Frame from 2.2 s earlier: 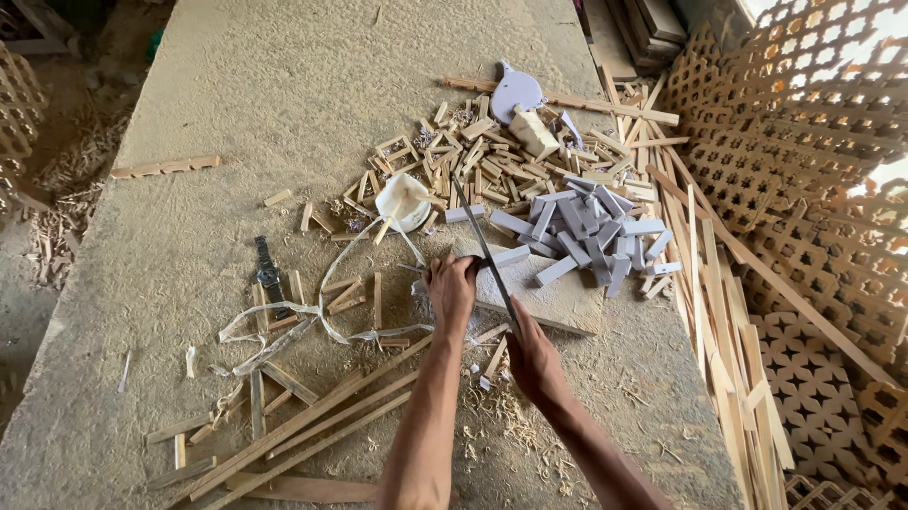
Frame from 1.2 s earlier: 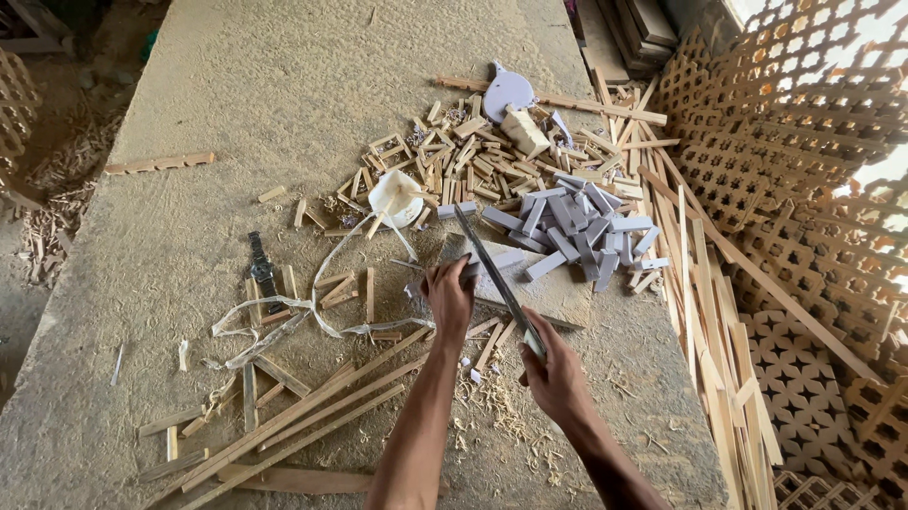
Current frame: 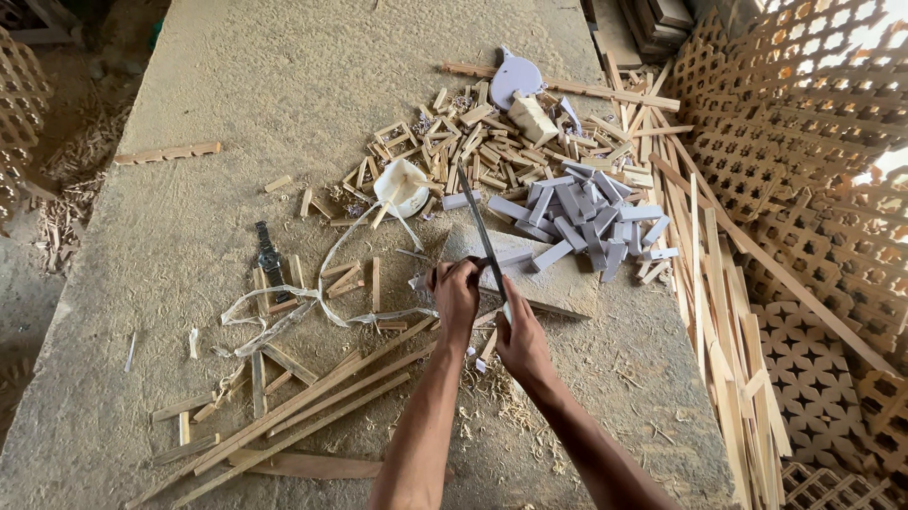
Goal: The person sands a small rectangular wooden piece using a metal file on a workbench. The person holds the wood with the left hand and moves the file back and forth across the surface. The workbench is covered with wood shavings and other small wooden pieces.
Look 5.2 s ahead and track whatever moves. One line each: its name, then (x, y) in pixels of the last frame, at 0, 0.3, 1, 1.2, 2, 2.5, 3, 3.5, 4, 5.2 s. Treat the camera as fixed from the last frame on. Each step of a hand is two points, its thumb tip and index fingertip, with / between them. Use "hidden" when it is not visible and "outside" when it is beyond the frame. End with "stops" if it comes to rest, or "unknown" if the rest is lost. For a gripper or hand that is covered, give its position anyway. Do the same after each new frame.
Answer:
long metal file: (485, 242) (489, 256) (485, 243) (495, 264) (498, 267) (499, 267) (483, 254) (479, 249) (481, 253) (473, 239)
pale lavender rectangular strip: (485, 264) (485, 261) (483, 259) (486, 260) (478, 262) (477, 263) (464, 257) stops
left hand: (481, 270)/(479, 280) (480, 270)/(479, 277) (481, 269)/(477, 276) (480, 272)/(477, 277) (484, 289)/(482, 258) (480, 287)/(478, 256) (471, 281)/(464, 248) (470, 266)/(460, 241) (469, 262)/(460, 250) (466, 263)/(462, 258)
right hand: (501, 318)/(503, 280) (511, 331)/(514, 293) (505, 315)/(508, 279) (517, 350)/(520, 308) (524, 345)/(526, 314) (523, 344)/(525, 312) (507, 333)/(512, 302) (503, 327)/(507, 296) (503, 323)/(505, 288) (493, 308)/(494, 271)

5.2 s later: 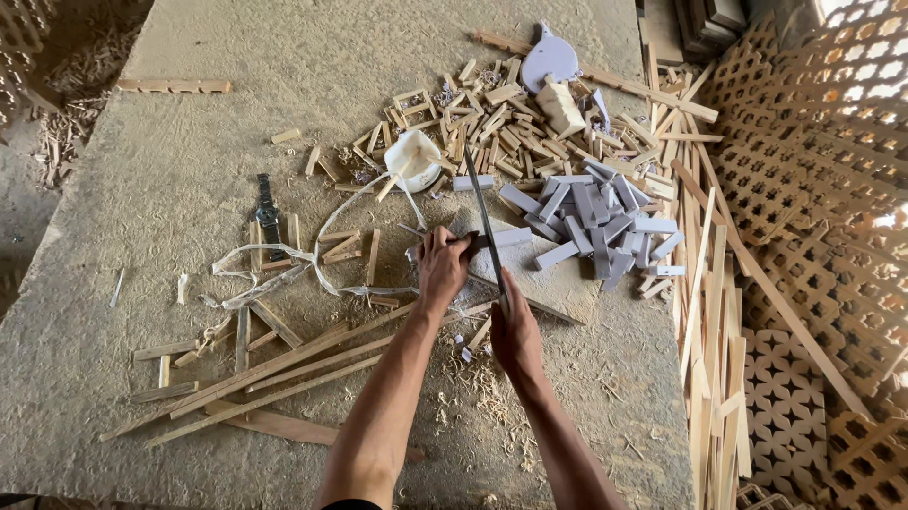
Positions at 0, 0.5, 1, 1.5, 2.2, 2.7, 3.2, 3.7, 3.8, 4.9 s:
left hand: (473, 250)/(470, 244) (471, 247)/(469, 245) (484, 235)/(476, 241) (482, 246)/(478, 251) (490, 248)/(484, 239) (480, 246)/(483, 245) stops
right hand: (496, 305)/(503, 268) (491, 296)/(499, 261) (505, 301)/(509, 261) (515, 300)/(519, 261) (506, 300)/(515, 265) (504, 313)/(508, 271) (501, 296)/(509, 258) (509, 322)/(514, 284) (508, 321)/(514, 284) (507, 306)/(514, 271)

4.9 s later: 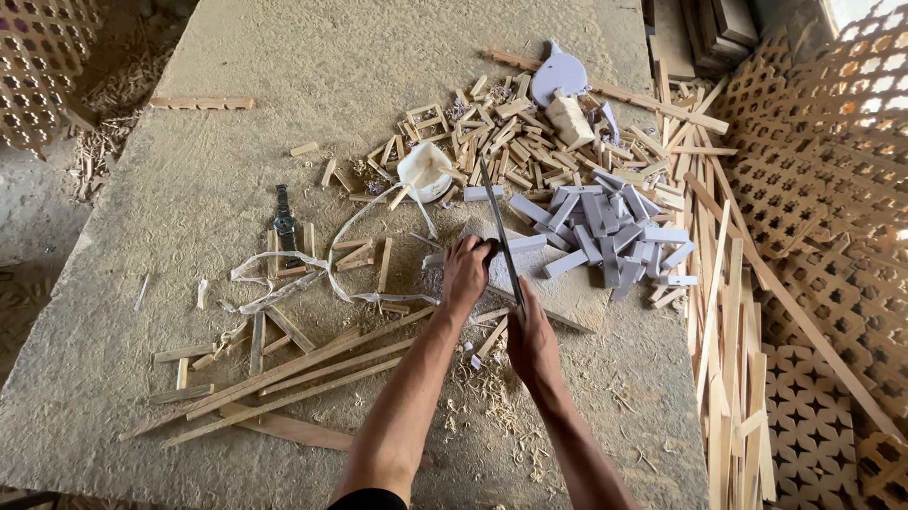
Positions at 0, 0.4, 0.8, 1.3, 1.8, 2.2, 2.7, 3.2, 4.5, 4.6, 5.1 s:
long metal file: (502, 238) (500, 228) (510, 255) (509, 244) (501, 230) (510, 255) (499, 222) (510, 256) (513, 256) (509, 242) (508, 246)
right hand: (515, 310)/(522, 277) (505, 293)/(514, 260) (520, 327)/(531, 284) (521, 314)/(528, 274) (509, 300)/(515, 264) (520, 329)/(524, 292) (508, 295)/(514, 257) (517, 333)/(526, 294) (525, 330)/(530, 294) (518, 313)/(523, 278) (515, 325)/(522, 287)

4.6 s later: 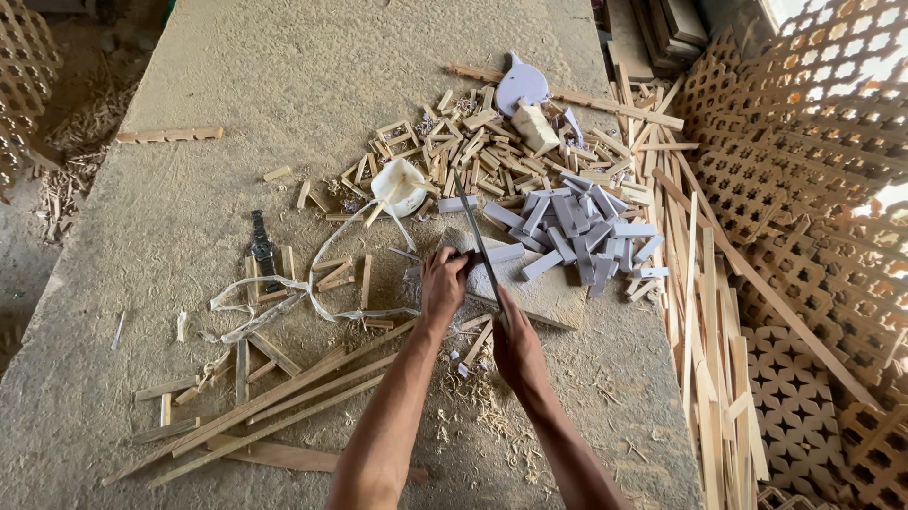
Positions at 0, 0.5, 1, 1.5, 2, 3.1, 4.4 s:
right hand: (495, 317)/(498, 283) (494, 329)/(498, 292) (495, 315)/(499, 283) (493, 314)/(497, 283) (493, 303)/(499, 274) (504, 331)/(514, 296) (494, 305)/(499, 272)

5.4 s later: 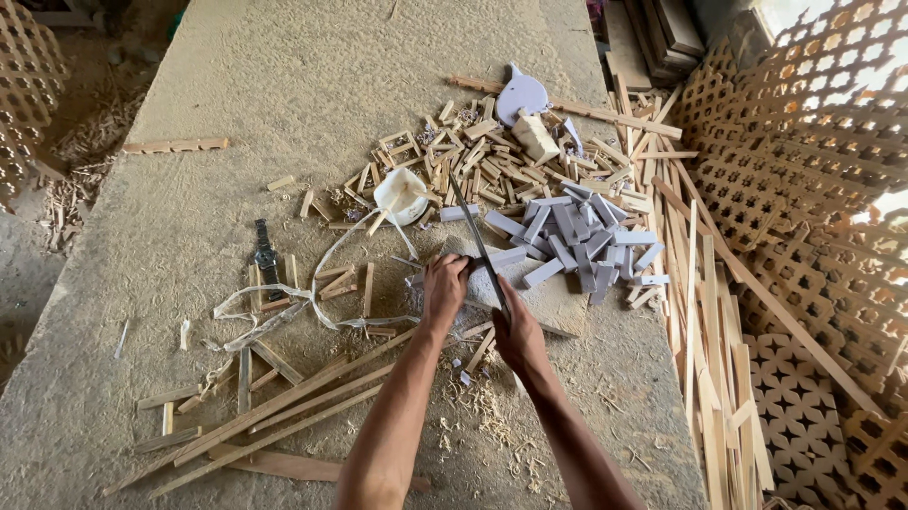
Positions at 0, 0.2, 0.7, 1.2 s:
long metal file: (481, 248) (480, 246) (487, 268) (480, 250)
right hand: (495, 310)/(501, 277) (494, 304)/(500, 272) (502, 332)/(508, 299) (492, 309)/(499, 277)

